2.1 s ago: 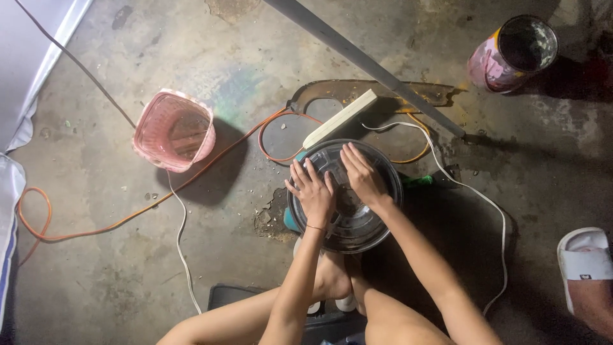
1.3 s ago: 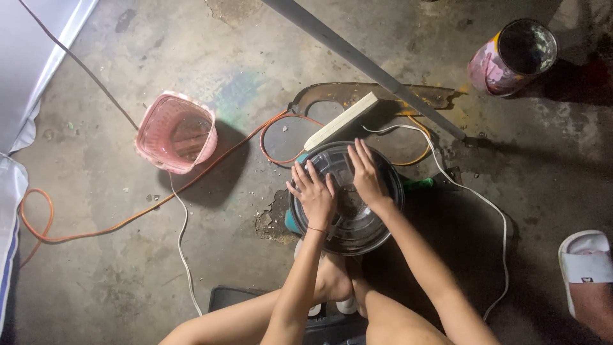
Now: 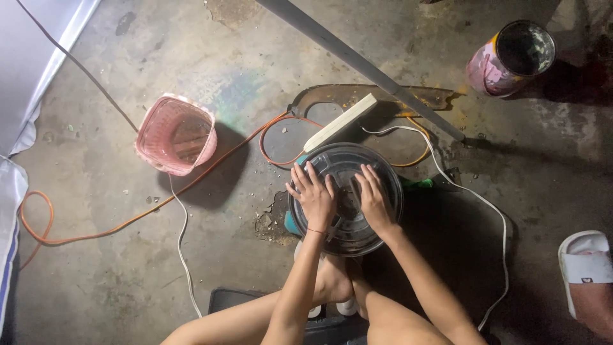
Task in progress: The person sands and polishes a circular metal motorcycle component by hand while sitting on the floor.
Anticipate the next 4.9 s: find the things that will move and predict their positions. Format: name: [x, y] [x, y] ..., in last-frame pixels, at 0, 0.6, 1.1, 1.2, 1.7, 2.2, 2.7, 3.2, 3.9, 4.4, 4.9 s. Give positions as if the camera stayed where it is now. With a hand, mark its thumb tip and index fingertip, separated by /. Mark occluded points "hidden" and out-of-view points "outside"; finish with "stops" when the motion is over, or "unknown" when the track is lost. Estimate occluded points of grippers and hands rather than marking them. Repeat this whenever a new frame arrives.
small dark piece of sandpaper: [358, 188] [358, 175] [356, 163] [352, 158] [359, 192] [355, 162] [358, 174] [357, 185] [352, 157] [356, 177] [357, 172]
right hand: [362, 186]/[355, 175] [361, 172]/[354, 156] [358, 158]/[351, 143] [356, 154]/[348, 138] [365, 190]/[356, 173] [359, 159]/[351, 142] [365, 173]/[356, 152] [366, 183]/[356, 165] [357, 154]/[349, 137] [362, 176]/[352, 157] [366, 171]/[355, 151]

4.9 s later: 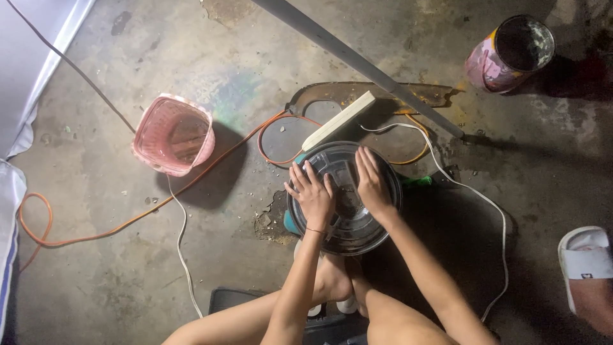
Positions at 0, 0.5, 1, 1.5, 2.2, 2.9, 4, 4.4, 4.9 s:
small dark piece of sandpaper: [356, 172] [354, 157] [359, 187] [352, 150] [354, 158] [359, 180] [354, 157] [359, 174] [358, 158]
right hand: [365, 170]/[354, 150] [361, 157]/[353, 137] [368, 187]/[360, 167] [363, 149]/[354, 128] [362, 158]/[354, 137] [368, 180]/[359, 161] [363, 153]/[353, 137] [368, 170]/[359, 154] [365, 153]/[356, 137]

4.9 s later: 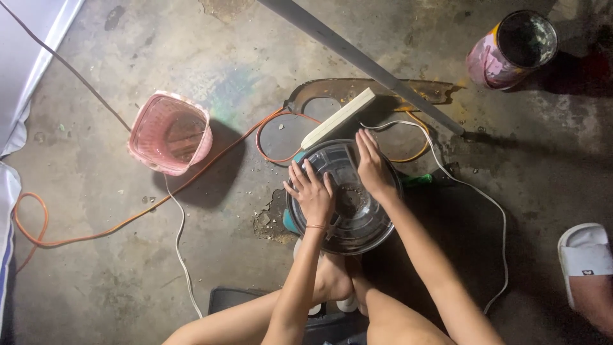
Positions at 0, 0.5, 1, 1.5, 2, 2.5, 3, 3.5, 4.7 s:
small dark piece of sandpaper: [356, 155] [356, 181] [348, 150] [356, 183] [356, 153] [360, 174] [358, 165] [356, 160] [357, 159]
right hand: [363, 149]/[355, 133] [365, 179]/[355, 161] [358, 145]/[348, 128] [364, 179]/[355, 163] [362, 149]/[355, 131] [367, 169]/[359, 154] [366, 161]/[355, 143] [365, 155]/[354, 137] [365, 155]/[355, 138]

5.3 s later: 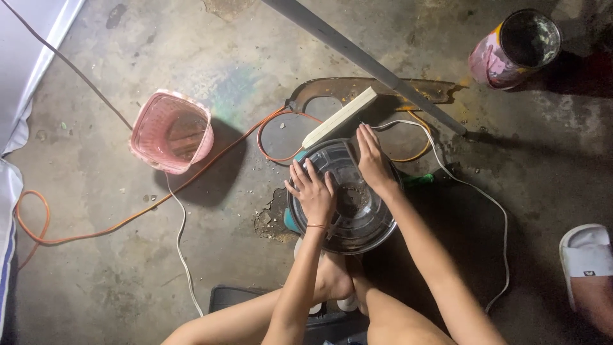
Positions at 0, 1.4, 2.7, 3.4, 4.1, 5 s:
small dark piece of sandpaper: [356, 151] [356, 184] [352, 148] [354, 159] [356, 178] [354, 173]
right hand: [366, 146]/[356, 129] [367, 181]/[356, 163] [363, 142]/[353, 124] [364, 154]/[352, 135] [368, 178]/[357, 158] [366, 172]/[355, 154]

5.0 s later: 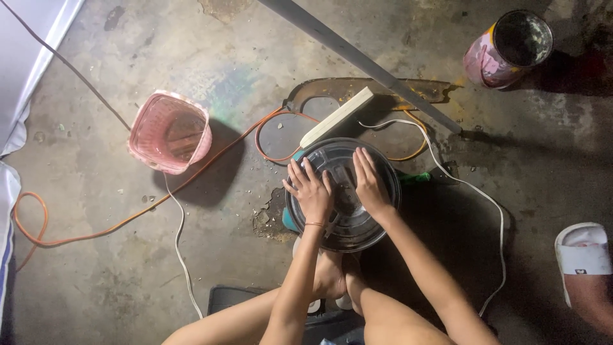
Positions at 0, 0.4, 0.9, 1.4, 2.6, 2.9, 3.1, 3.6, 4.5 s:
small dark piece of sandpaper: [351, 172] [354, 150] [350, 175] [352, 150] [350, 183] [352, 159] [353, 148] [353, 175] [352, 167]
right hand: [363, 171]/[352, 153] [363, 147]/[356, 128] [363, 173]/[351, 155] [362, 147]/[354, 128] [362, 182]/[349, 162] [363, 157]/[353, 137] [364, 146]/[356, 126] [364, 177]/[355, 156] [363, 168]/[354, 146]

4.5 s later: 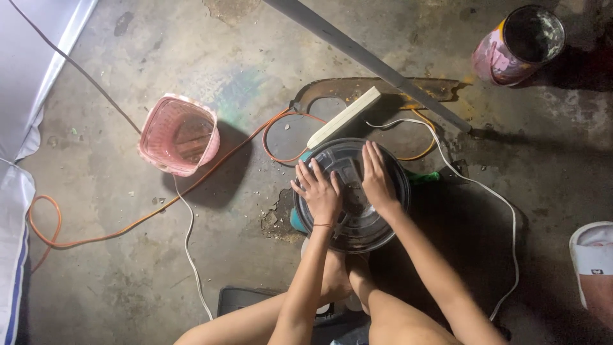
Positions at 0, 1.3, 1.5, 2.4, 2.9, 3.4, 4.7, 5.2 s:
small dark piece of sandpaper: [360, 167] [359, 157] [355, 182] [358, 181] [358, 149] [356, 172] [359, 148] [358, 179]
right hand: [372, 167]/[363, 146] [370, 156]/[360, 136] [368, 180]/[355, 162] [371, 181]/[359, 161] [370, 149]/[360, 128] [368, 172]/[355, 151] [370, 147]/[361, 126] [370, 177]/[358, 159]

